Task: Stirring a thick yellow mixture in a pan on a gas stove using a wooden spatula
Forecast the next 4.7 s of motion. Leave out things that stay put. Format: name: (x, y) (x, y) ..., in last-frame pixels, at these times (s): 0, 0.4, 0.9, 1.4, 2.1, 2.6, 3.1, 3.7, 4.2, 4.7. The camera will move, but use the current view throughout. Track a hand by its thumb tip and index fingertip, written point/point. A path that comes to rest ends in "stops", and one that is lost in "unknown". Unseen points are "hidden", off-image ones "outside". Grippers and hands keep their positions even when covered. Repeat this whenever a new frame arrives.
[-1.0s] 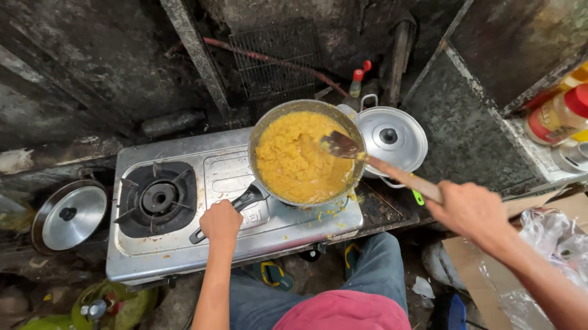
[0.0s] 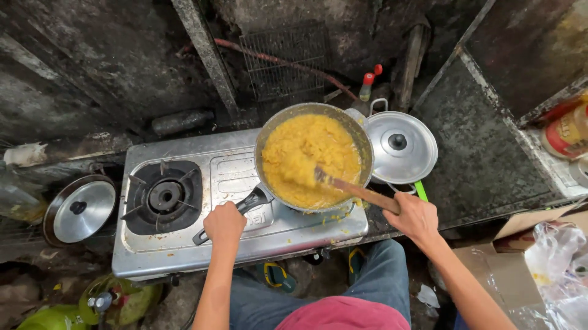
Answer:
wooden spatula: (358, 192) (370, 197) (396, 147) (375, 198) (318, 187) (351, 190) (389, 184) (347, 194) (344, 185) (401, 178)
right hand: (386, 211)/(400, 206) (415, 220)/(417, 203) (448, 152)/(449, 162) (405, 212)/(414, 208) (340, 225)/(341, 229) (384, 231)/(391, 230) (431, 197)/(431, 203) (365, 216)/(368, 209) (356, 214)/(355, 226) (450, 199)/(461, 205)

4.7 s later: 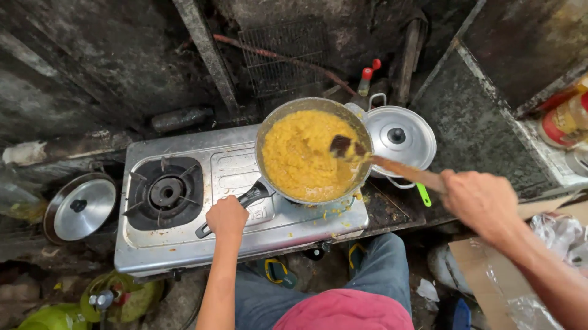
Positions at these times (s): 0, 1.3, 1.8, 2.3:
wooden spatula: (400, 169) (347, 177) (389, 184) (336, 199)
right hand: (448, 188)/(459, 194) (370, 215)/(378, 211) (440, 195)/(436, 197) (353, 221)/(354, 209)

